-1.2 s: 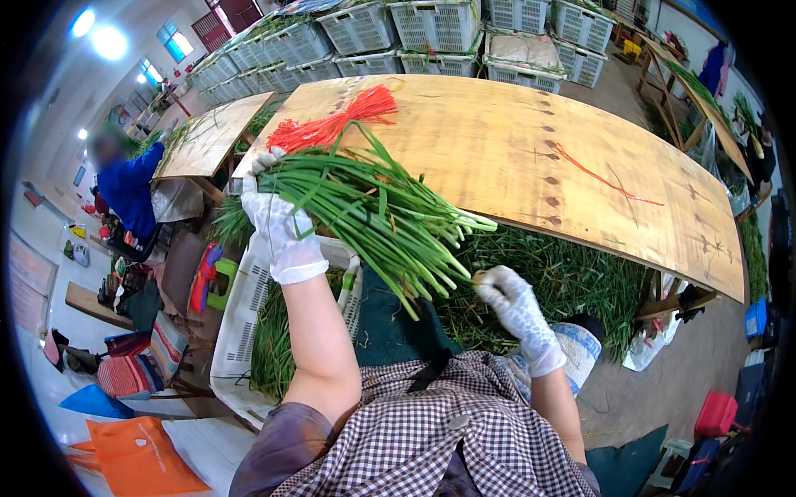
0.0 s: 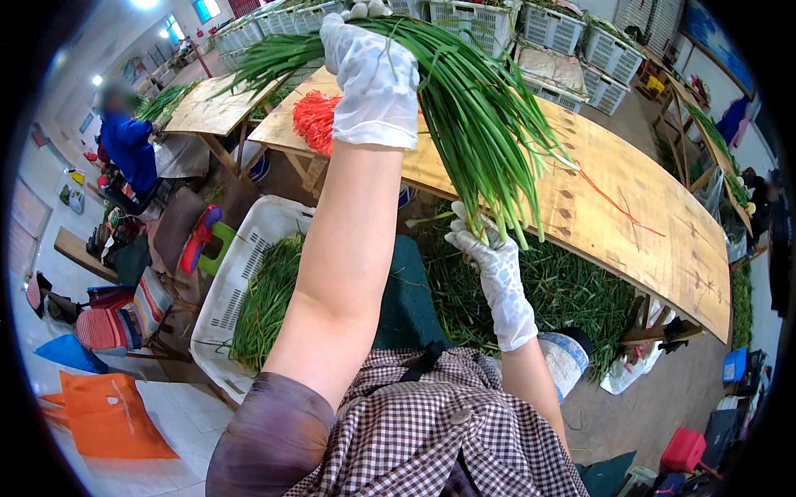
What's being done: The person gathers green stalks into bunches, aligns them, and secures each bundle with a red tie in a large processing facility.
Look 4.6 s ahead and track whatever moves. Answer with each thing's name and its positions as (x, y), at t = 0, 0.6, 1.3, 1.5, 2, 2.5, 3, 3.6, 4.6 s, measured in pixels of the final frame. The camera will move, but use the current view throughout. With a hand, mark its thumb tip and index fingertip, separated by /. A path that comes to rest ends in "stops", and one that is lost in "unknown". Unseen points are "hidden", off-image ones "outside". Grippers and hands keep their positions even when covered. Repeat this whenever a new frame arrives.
bunch of green stalks: (454, 81) (461, 67) (465, 77) (469, 80) (460, 80) (464, 143) (387, 198) (351, 187) (338, 196)
left hand: (330, 13)/(349, 11) outside (363, 1)/(383, 1) (369, 6)/(384, 7) (356, 6)/(381, 6) (369, 29)/(380, 37) (281, 76)/(287, 102) (244, 101)/(256, 120) (259, 121)/(266, 131)
right hand: (462, 235)/(470, 208) (491, 229)/(469, 226) (476, 276)/(477, 247) (479, 247)/(467, 227) (478, 271)/(468, 264) (487, 248)/(469, 237) (492, 275)/(480, 276) (499, 243)/(514, 198) (522, 271)/(522, 267)

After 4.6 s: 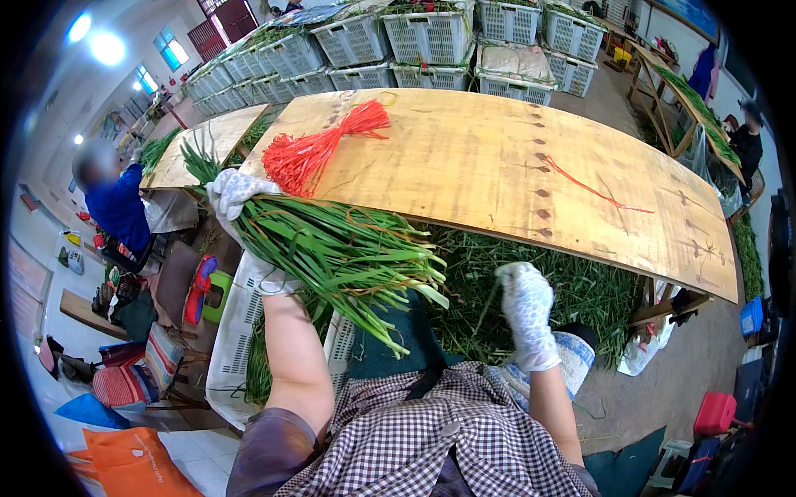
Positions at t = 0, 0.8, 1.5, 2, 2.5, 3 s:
bunch of green stalks: (311, 242) (360, 224) (331, 222) (316, 230) (271, 259) (388, 171)
left hand: (225, 184)/(233, 192) (341, 155)/(351, 163) (283, 127)/(302, 134) (209, 158)/(215, 163) (193, 163)/(196, 168) (327, 50)/(346, 53)
right hand: (508, 281)/(506, 277) (509, 279)/(509, 282) (451, 314)/(451, 300) (476, 252)/(483, 216) (475, 308)/(468, 290) (585, 183)/(589, 161)

